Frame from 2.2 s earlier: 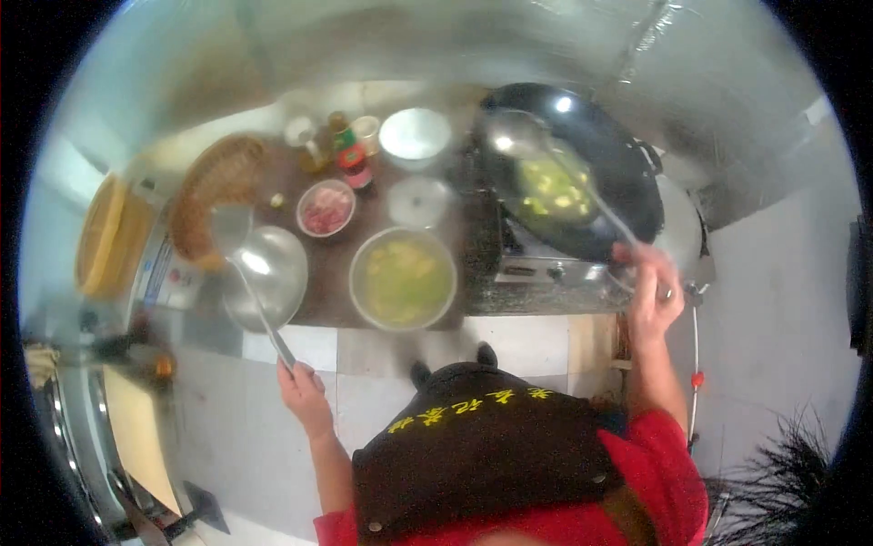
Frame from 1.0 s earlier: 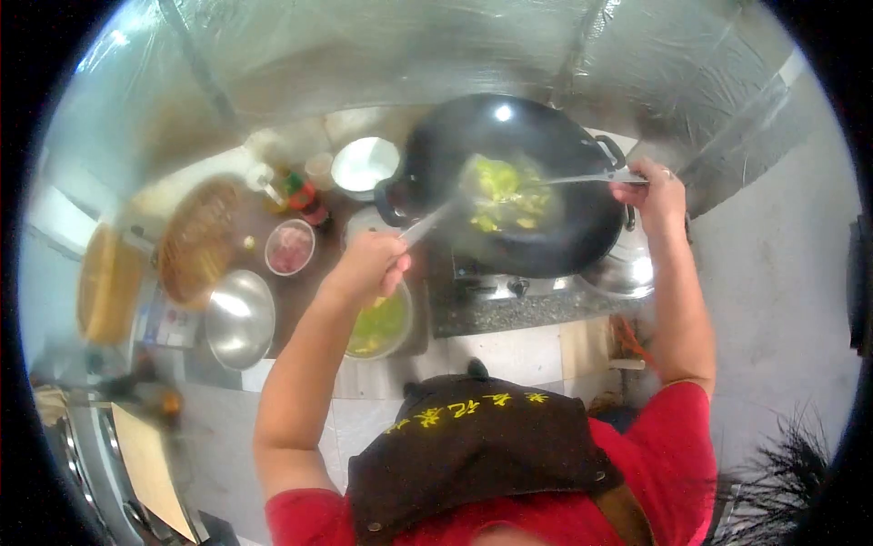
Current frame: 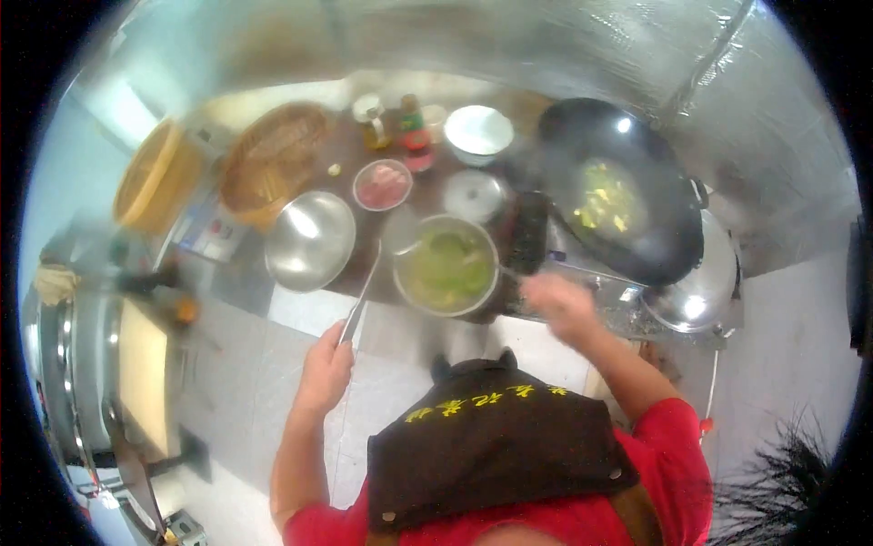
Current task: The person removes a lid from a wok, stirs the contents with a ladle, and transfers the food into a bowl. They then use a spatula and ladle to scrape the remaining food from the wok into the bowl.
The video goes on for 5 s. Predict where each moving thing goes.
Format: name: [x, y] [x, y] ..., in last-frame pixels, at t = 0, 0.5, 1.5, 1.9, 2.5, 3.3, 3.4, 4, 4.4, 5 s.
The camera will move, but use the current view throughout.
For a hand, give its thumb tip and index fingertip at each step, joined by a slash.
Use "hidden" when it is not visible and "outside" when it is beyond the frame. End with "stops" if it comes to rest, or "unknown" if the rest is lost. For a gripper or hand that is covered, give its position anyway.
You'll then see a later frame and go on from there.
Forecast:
steel ladle: [496, 268] [670, 193] [661, 203] [578, 203] [495, 270] [648, 229] [645, 231] [659, 213] [580, 221] [518, 259]
steel spatula: [370, 281] [437, 199] [568, 207] [427, 237] [363, 267] [544, 185] [554, 181] [567, 223] [428, 267] [364, 261]
left hand: [347, 345]/[352, 323] [380, 290]/[391, 271] [534, 223]/[536, 232] [378, 290]/[391, 277] [335, 330]/[342, 316] [514, 216]/[522, 215] [528, 209]/[533, 215] [527, 241]/[531, 248] [370, 315]/[382, 300] [338, 337]/[338, 314]
right hand: [538, 293]/[534, 289] [698, 233]/[694, 229] [741, 207]/[730, 209] [687, 183]/[674, 189] [532, 306]/[531, 300] [701, 240]/[691, 240] [703, 241]/[693, 241] [740, 212]/[728, 214] [685, 191]/[672, 198] [567, 320]/[567, 311]

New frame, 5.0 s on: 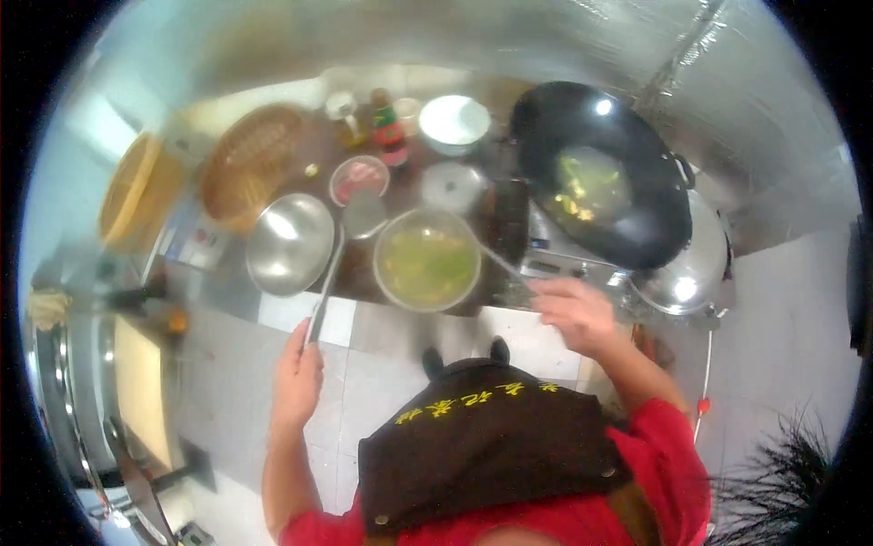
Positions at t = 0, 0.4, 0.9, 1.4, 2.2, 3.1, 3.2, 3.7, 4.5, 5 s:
steel ladle: [491, 255] [660, 194] [635, 216] [650, 199] [481, 259] [625, 209] [623, 210] [628, 206] [469, 268] [457, 275]
steel spatula: [334, 266] [439, 199] [529, 184] [546, 226] [325, 291] [394, 234] [392, 236] [407, 278] [266, 306] [265, 294]
left hand: [313, 346]/[313, 322] [393, 275]/[400, 253] [514, 213]/[513, 222] [500, 252]/[499, 262] [298, 352]/[303, 333] [347, 312]/[355, 292] [345, 317]/[354, 296] [363, 335]/[374, 318] [260, 368]/[267, 359] [276, 352]/[269, 337]
right hand: [547, 317]/[546, 307] [687, 222]/[683, 217] [701, 220]/[691, 221] [737, 191]/[724, 193] [524, 279]/[520, 273] [686, 217]/[677, 219] [688, 218]/[679, 219] [717, 207]/[706, 207] [521, 292]/[517, 286] [509, 333]/[495, 325]

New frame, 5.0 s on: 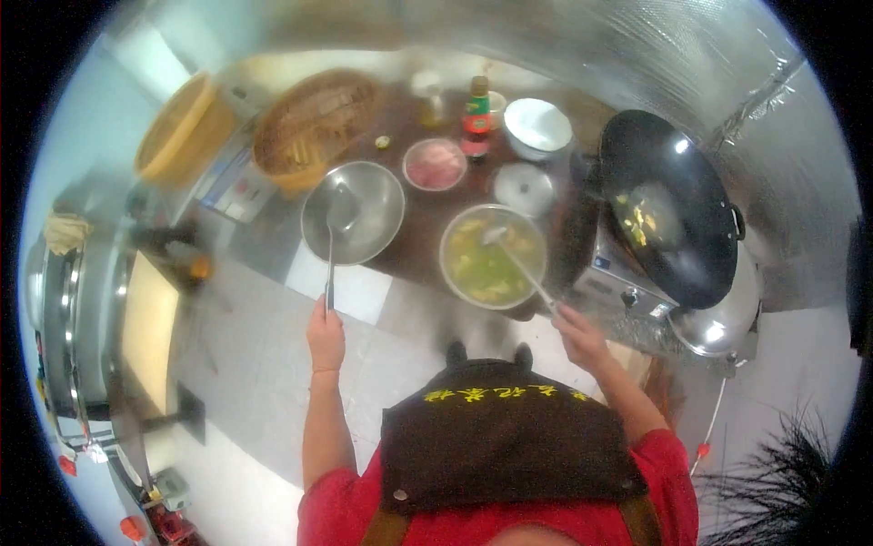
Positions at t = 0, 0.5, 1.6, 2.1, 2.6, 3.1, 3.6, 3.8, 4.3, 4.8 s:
steel ladle: [522, 270] [527, 271] [495, 239] stops
steel spatula: [331, 253] [344, 245] [351, 256] stops
large black wok: [667, 209] [667, 209] [666, 209] [677, 226] [642, 288] [600, 315] [598, 310] [600, 308] [608, 294] [622, 289]
left hand: [333, 312]/[326, 296] [344, 292]/[324, 275] [571, 167]/[554, 157] [570, 190]/[572, 196] [503, 261]/[505, 270] [448, 308]/[452, 318] [452, 319]/[456, 330] [453, 319]/[456, 330] [463, 331]/[466, 336] [467, 315]/[473, 323]
right hand: [566, 331]/[557, 321] [576, 317]/[574, 295] [739, 222]/[736, 226] [761, 219]/[756, 224] [759, 245]/[760, 261] [735, 250]/[739, 262] [728, 222]/[739, 233] [729, 210]/[742, 224] [723, 154]/[742, 162] [736, 177]/[750, 192]

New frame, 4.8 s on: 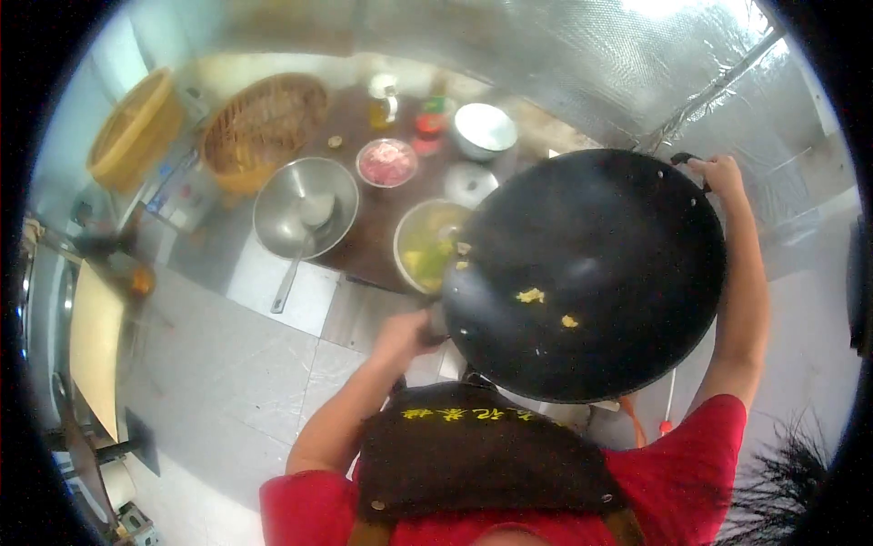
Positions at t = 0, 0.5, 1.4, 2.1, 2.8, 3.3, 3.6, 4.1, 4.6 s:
steel spatula: [300, 254] [300, 254] [300, 254] [300, 254] [297, 251] [489, 160] [628, 189] [600, 206] [580, 170]
large black wok: [585, 276] [594, 245] [610, 210] [607, 196] stops
left hand: [425, 311]/[431, 321] [452, 308]/[462, 315] [546, 152]/[537, 160] [518, 141]/[507, 143] [291, 298]/[294, 314] [501, 275]/[486, 235] [502, 288]/[494, 250] [477, 306]/[473, 289] [479, 311]/[474, 297]
right hand: [692, 161]/[706, 175] [692, 112]/[700, 124] [689, 218]/[691, 224] [693, 199]/[694, 196] [446, 313]/[440, 310] [478, 223]/[479, 202] [667, 230]/[661, 215] [643, 222]/[635, 214] [616, 199]/[612, 187]

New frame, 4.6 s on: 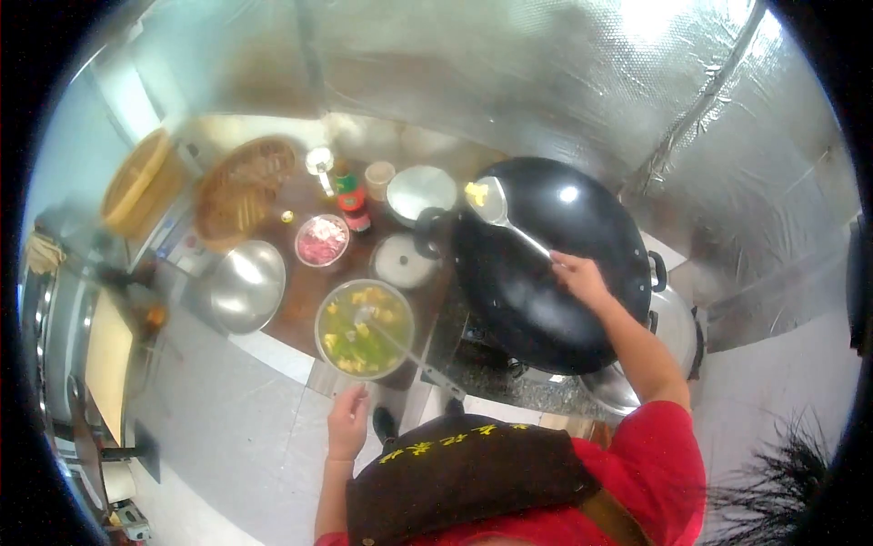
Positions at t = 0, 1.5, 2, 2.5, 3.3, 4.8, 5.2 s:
steel spatula: [520, 235] [534, 243] [468, 278] [386, 333] [533, 285] [411, 334] [444, 312]
left hand: [364, 401]/[362, 387] [499, 219]/[477, 197] [305, 345]/[300, 336] [309, 370]/[310, 361] [326, 390]/[324, 381] [335, 373]/[337, 359] [323, 386]/[323, 371]
right hand: [555, 269]/[553, 253] [570, 273]/[568, 260] [531, 321]/[522, 297] [446, 366]/[427, 349] [578, 304]/[579, 311] [446, 386]/[449, 374] [459, 376]/[460, 367]

